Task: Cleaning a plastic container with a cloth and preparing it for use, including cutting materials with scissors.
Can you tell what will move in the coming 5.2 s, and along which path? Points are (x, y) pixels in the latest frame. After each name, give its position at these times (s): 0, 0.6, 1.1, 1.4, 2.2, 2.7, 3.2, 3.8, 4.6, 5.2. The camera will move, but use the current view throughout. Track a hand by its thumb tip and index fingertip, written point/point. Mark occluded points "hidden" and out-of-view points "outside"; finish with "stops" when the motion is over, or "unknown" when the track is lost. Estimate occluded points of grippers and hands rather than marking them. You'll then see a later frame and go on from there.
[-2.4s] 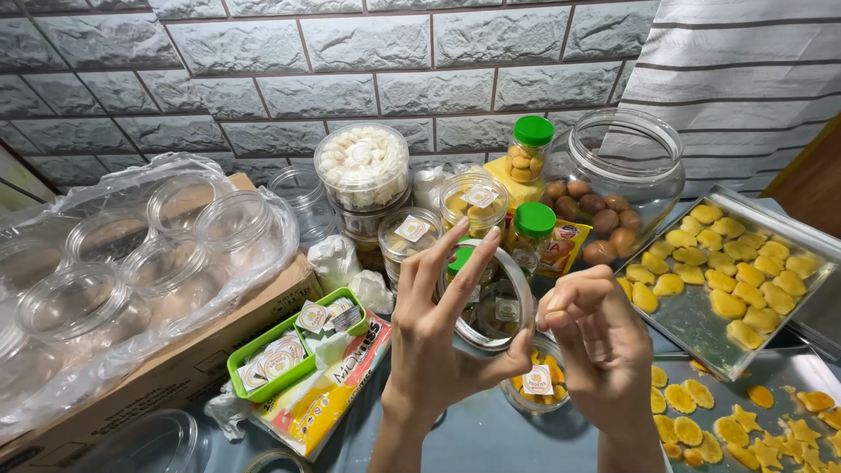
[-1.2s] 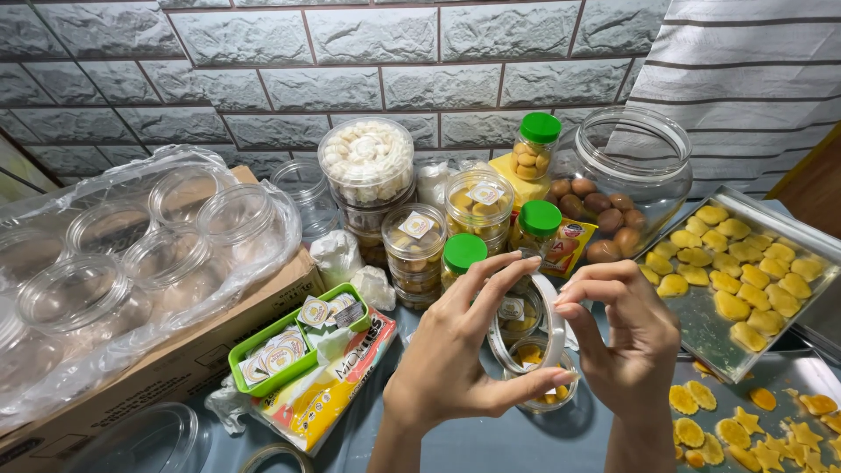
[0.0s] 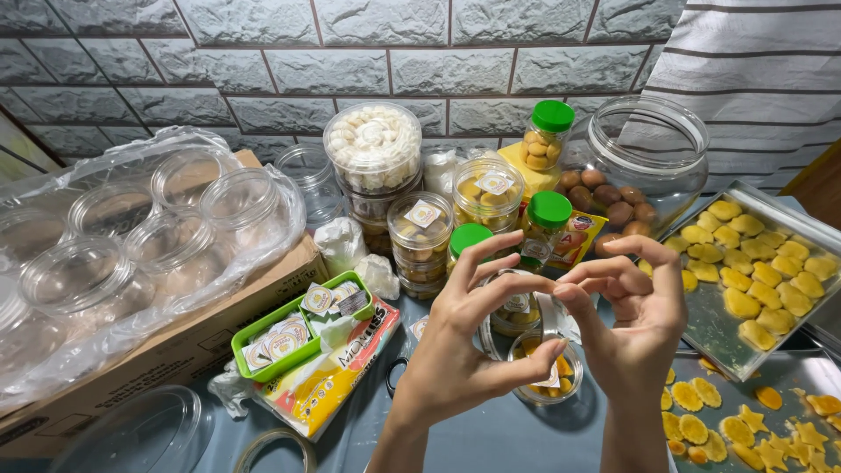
thin white tape roll: (516, 322) (427, 343) (427, 365) (425, 364) (454, 372) (460, 387) (459, 387) (461, 395) (463, 386) (416, 334)
black-handled scissors: (397, 378) (436, 398) (452, 406) (525, 348) (582, 367) (580, 371) (573, 373) (573, 385) (564, 368) (435, 385)
left hand: (561, 350)/(553, 293) (476, 341)/(456, 276) (476, 361)/(461, 289) (472, 364)/(457, 298) (496, 391)/(491, 319) (504, 415)/(506, 342) (498, 412)/(503, 342) (496, 432)/(504, 356) (498, 424)/(512, 320) (446, 357)/(437, 272)
right hand: (557, 286)/(609, 252) (477, 374)/(469, 363) (459, 399)/(451, 368) (533, 346)/(519, 322) (616, 446)/(635, 381) (601, 444)/(643, 386) (584, 452)/(630, 392) (613, 464)/(629, 395) (579, 440)/(620, 380) (474, 406)/(451, 363)

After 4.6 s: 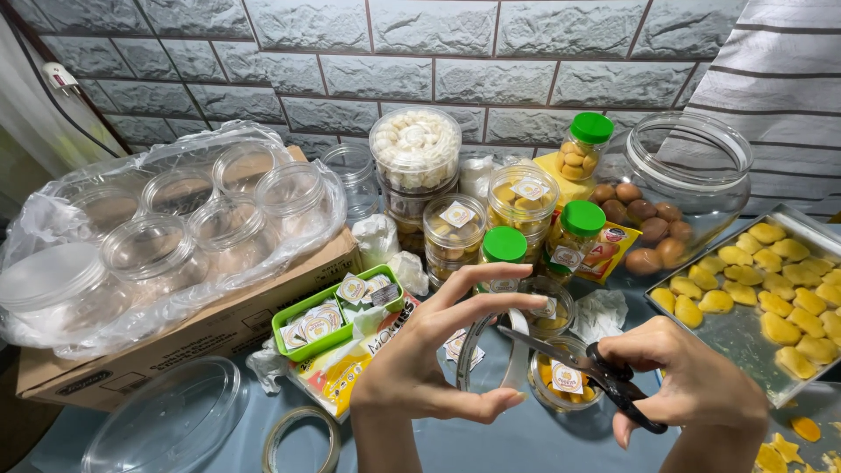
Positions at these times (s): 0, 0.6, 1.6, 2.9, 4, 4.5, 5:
thin white tape roll: (491, 357) (448, 315) (495, 340) (452, 350) stops
black-handled scissors: (585, 367) (456, 379) (450, 383) stops
square white printed label: (566, 378) (566, 378) (566, 378) (571, 369) (552, 279) (605, 311) (609, 319)
left hand: (520, 399)/(539, 307) (473, 340)/(470, 262) (514, 367)/(550, 285) (587, 419)/(586, 379) (531, 288)/(546, 287) (592, 318)/(613, 297) (597, 330)/(623, 311)
right hand: (595, 439)/(640, 385) (492, 403)/(471, 360) (556, 280)/(560, 277) (574, 342)/(582, 345) (596, 324)/(608, 305) (623, 329)/(630, 325) (618, 330)/(624, 330)

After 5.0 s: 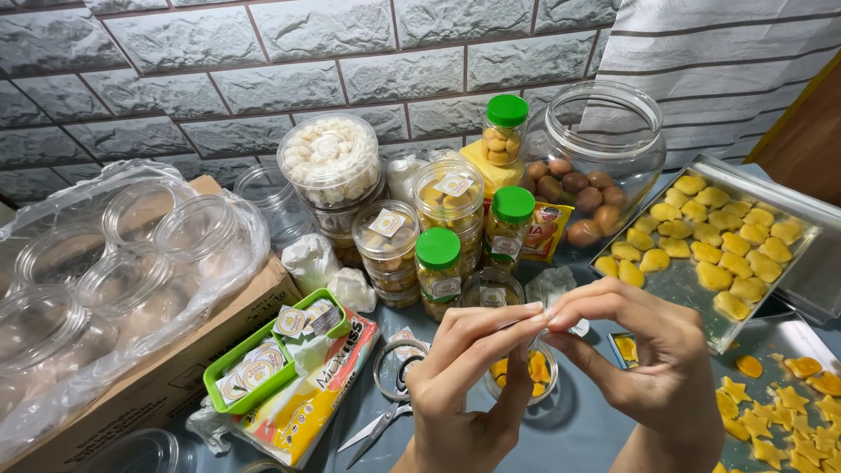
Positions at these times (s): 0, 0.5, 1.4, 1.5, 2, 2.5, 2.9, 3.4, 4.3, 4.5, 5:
square white printed label: (541, 322) (539, 317) (550, 335) (548, 331) (529, 328) (535, 350) (527, 357) stops
left hand: (524, 343)/(545, 321) (519, 344)/(542, 319) (535, 358)/(569, 345) (535, 357)/(564, 341) (532, 344)/(534, 317) (547, 395)/(538, 386) (547, 417)/(540, 374) (541, 412)/(538, 376) (536, 408)/(538, 375) stops
right hand: (551, 333)/(558, 332) (554, 330)/(558, 328) (563, 331)/(570, 328) (560, 335)/(561, 309) (556, 338)/(564, 290) (548, 341)/(539, 315) (541, 346)/(527, 326) (521, 346)/(519, 315) (529, 348)/(519, 313) (535, 331)/(517, 315) (532, 345)/(518, 314)

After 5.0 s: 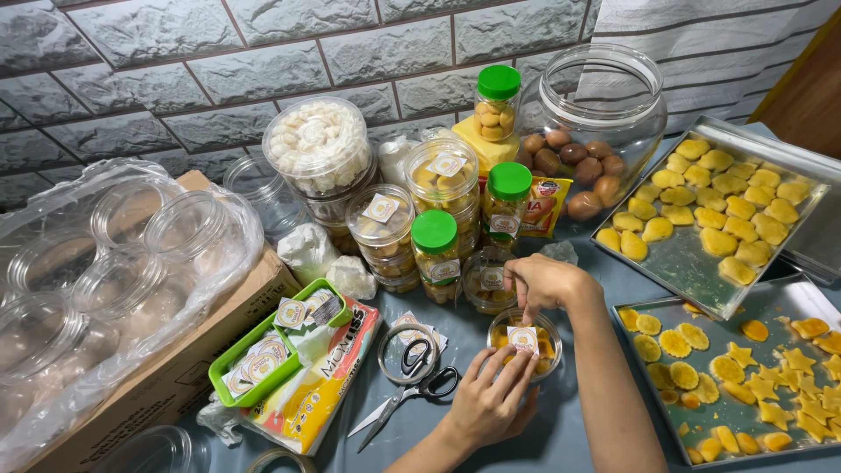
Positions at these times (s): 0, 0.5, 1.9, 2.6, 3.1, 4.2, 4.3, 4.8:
small clear tub of yellow cookies: (524, 344) (524, 344) (524, 344) (522, 350) (520, 345) (493, 273) stops
square white printed label: (522, 339) (522, 340) (523, 340) (521, 345) (519, 340) (492, 264) stops
left hand: (535, 386)/(536, 355) (534, 386)/(536, 355) (532, 382)/(536, 357) (539, 389)/(508, 330) (539, 382)/(498, 348) (504, 343)/(487, 309) stops
right hand: (530, 325)/(515, 295) (524, 332)/(511, 296) (529, 320)/(510, 292) (531, 274)/(540, 280) (547, 280)/(551, 282) (527, 312)/(510, 262) (526, 309)/(511, 258) (524, 308)/(514, 254)

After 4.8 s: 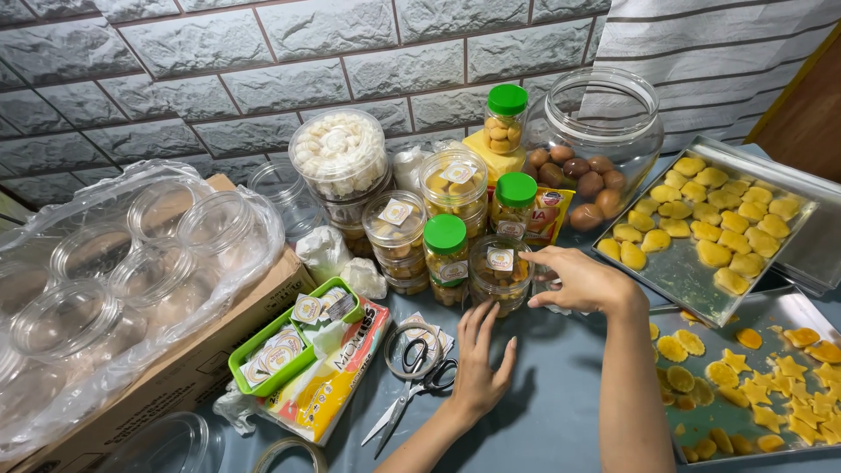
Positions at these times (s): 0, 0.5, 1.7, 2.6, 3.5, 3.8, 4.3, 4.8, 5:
left hand: (511, 340)/(498, 306) (515, 345)/(502, 308) (522, 353)/(504, 311) (521, 355)/(505, 313) (518, 353)/(497, 310) (508, 357)/(507, 341) (346, 330)/(355, 312) (112, 347)/(65, 323) (110, 332)/(69, 330)
right hand: (530, 304)/(520, 255) (511, 295)/(513, 242) (508, 294)/(501, 265) (519, 294)/(501, 268) (493, 285)/(492, 257) (489, 288)/(496, 270) (491, 300)/(462, 287) (461, 321)/(451, 305) (452, 334)/(442, 310)

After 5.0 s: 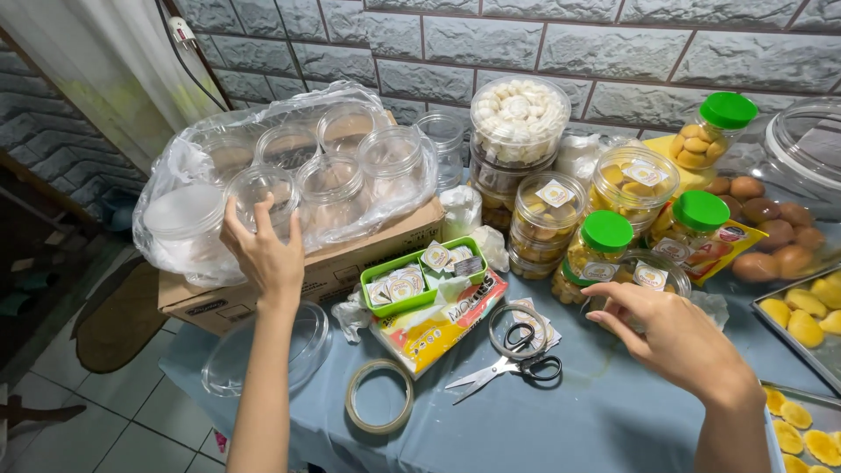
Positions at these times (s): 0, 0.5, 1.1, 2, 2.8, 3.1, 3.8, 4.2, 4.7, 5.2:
empty clear plastic jar: (267, 208) (261, 209) (394, 251) (702, 280) (694, 278) (727, 285) (695, 297) (684, 309) (758, 293) (649, 263)
clear plastic screw lid: (260, 192) (256, 194) (401, 229) (766, 279) (741, 289) (795, 286) (750, 314) (726, 327) (836, 293) outside
left hand: (293, 212)/(270, 200) (292, 215)/(272, 223) (395, 284)/(364, 276) (718, 321)/(671, 240) (662, 235)/(686, 212) (747, 356)/(750, 292) (678, 243)/(695, 252) (663, 241)/(698, 264) (771, 364)/(780, 290) (596, 215)/(627, 194)
right hand: (594, 323)/(587, 298) (600, 326)/(589, 298) (590, 336)/(578, 271) (775, 332)/(780, 206) (722, 321)/(749, 257) (795, 295)/(774, 230) (725, 363)/(731, 294) (701, 370)/(710, 309) outside/(834, 235) outside

